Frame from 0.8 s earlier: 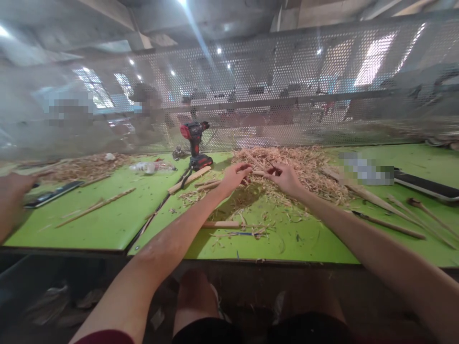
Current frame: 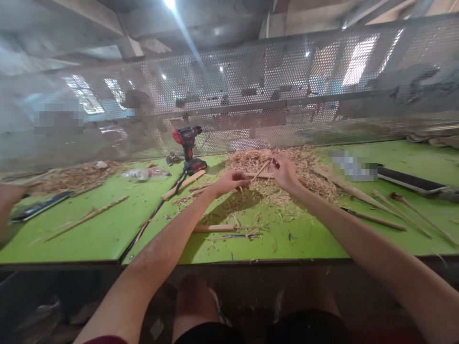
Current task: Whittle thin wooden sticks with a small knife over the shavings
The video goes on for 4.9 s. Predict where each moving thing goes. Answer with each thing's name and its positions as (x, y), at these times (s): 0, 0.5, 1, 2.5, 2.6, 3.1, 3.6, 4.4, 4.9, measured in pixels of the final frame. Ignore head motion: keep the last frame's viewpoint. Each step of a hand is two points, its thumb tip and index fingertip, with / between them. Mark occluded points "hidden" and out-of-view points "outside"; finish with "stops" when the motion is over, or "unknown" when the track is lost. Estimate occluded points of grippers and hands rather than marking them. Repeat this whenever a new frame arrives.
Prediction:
small dark knife: (275, 163) (267, 158) (258, 174) (256, 173) (256, 173) hidden hidden (254, 174) (256, 174)
left hand: (254, 183)/(248, 185) (257, 180)/(255, 184) (256, 179)/(258, 179) (258, 175)/(255, 180) (258, 175)/(255, 179) (261, 179)/(257, 185) (259, 183)/(254, 188) (257, 178)/(254, 180) (259, 177)/(254, 181)
right hand: (271, 164)/(264, 162) (265, 160)/(256, 158) (261, 169)/(261, 176) (263, 171)/(262, 174) (263, 171)/(262, 174) (275, 166)/(273, 167) (288, 166)/(286, 167) (263, 173)/(259, 175) (265, 170)/(262, 173)

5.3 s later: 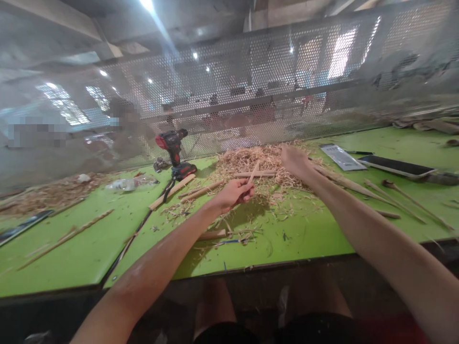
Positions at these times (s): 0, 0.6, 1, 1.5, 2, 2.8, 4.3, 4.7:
thin pale wooden stick: (252, 176) (243, 166) (244, 166) (248, 172) (247, 170) (245, 166) (257, 171) (246, 164)
small dark knife: (247, 172) (246, 172) (247, 172) (259, 157) (264, 156) (247, 173) hidden (250, 170)
left hand: (256, 184)/(253, 189) (247, 176)/(247, 178) (250, 176)/(247, 178) (257, 180)/(252, 184) (249, 178)/(250, 181) (246, 176)/(242, 178) (256, 180)/(255, 185) (252, 175)/(246, 181)
right hand: (284, 153)/(282, 154) (254, 171)/(251, 174) (255, 168)/(252, 170) (272, 158)/(269, 158) (268, 159)/(267, 161) (255, 171)/(252, 174) (285, 158)/(282, 157) (256, 168)/(254, 172)

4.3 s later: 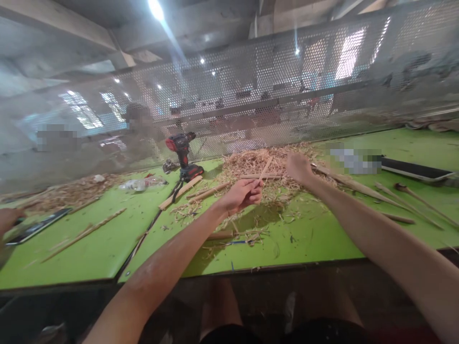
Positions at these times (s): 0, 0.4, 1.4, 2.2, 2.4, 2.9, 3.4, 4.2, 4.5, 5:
thin pale wooden stick: (263, 173) (252, 166) (270, 178) (253, 170) (253, 169) (254, 175) (262, 181) (251, 165) (260, 172) (252, 166)
left hand: (261, 182)/(260, 187) (258, 177)/(252, 182) (269, 187)/(262, 194) (258, 180)/(253, 188) (258, 178)/(252, 187) (263, 178)/(252, 189) (262, 187)/(256, 192) (256, 175)/(252, 182) (264, 181)/(259, 188) (260, 173)/(255, 181)
right hand: (290, 161)/(287, 160) (261, 171)/(259, 174) (283, 155)/(281, 159) (259, 175)/(257, 178) (261, 172)/(259, 176) (267, 168)/(261, 172) (288, 163)/(285, 164) (263, 169)/(258, 172) (276, 162)/(272, 163) (260, 171)/(258, 177)

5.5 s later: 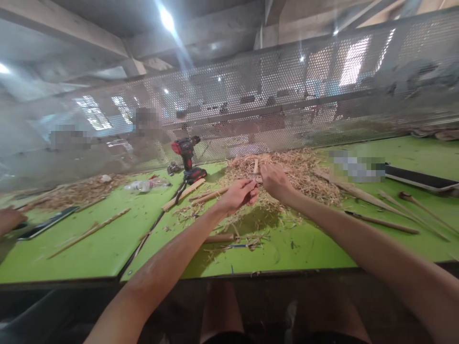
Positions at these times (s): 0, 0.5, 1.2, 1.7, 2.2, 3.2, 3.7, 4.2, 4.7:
thin pale wooden stick: (255, 171) (269, 179) (257, 180) (258, 181) (261, 176) (263, 182) (252, 173) (251, 173) (265, 182)
small dark knife: (259, 175) (260, 174) (262, 174) (269, 169) (275, 164) (264, 174) (258, 180) (256, 178) (285, 162)
left hand: (263, 181)/(257, 189) (269, 189)/(266, 196) (263, 185)/(258, 192) (263, 187)/(258, 193) (262, 188)/(259, 194) (265, 190)/(259, 197) (256, 182)/(255, 187) (256, 183)/(253, 188) (266, 193)/(262, 201)
right hand: (267, 174)/(262, 177) (290, 164)/(287, 163) (267, 173)/(264, 178) (274, 171)/(270, 172) (276, 165)/(274, 167) unknown

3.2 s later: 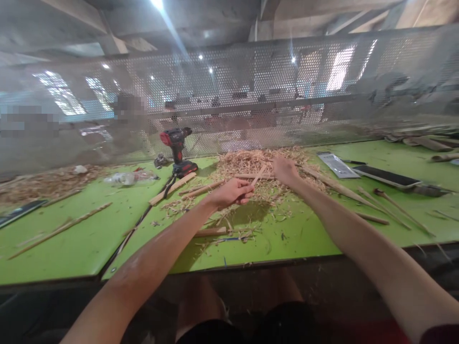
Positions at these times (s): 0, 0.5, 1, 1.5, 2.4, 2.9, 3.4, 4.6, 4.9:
thin pale wooden stick: (257, 177) (246, 168) (245, 168) (259, 178) (263, 176) (248, 168) (247, 177) (240, 161) (231, 169)
small dark knife: (257, 170) (250, 175) (249, 173) (277, 159) (260, 170) (250, 177) (256, 166) (260, 161) (257, 168)
left hand: (259, 186)/(252, 192) (250, 177)/(248, 182) (249, 178)/(247, 183) (259, 189)/(255, 196) (261, 189)/(259, 190) (252, 179)/(249, 181) (252, 182)/(248, 182) (247, 170)/(246, 173) (245, 169)/(243, 170)

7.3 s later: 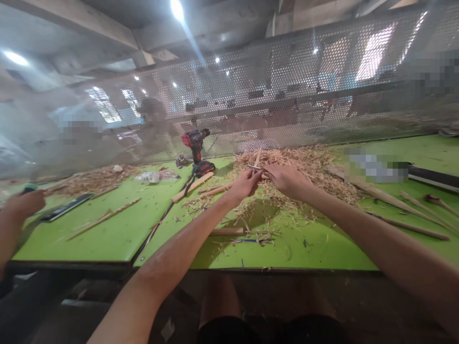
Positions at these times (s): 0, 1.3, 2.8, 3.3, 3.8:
left hand: (268, 166)/(257, 178) (264, 167)/(250, 183) (259, 165)/(258, 178) (259, 167)/(251, 181) (260, 166)/(245, 182)
right hand: (265, 173)/(262, 177) (270, 172)/(259, 168) (267, 168)/(261, 166) (268, 170)/(262, 165) (269, 170)/(264, 168)

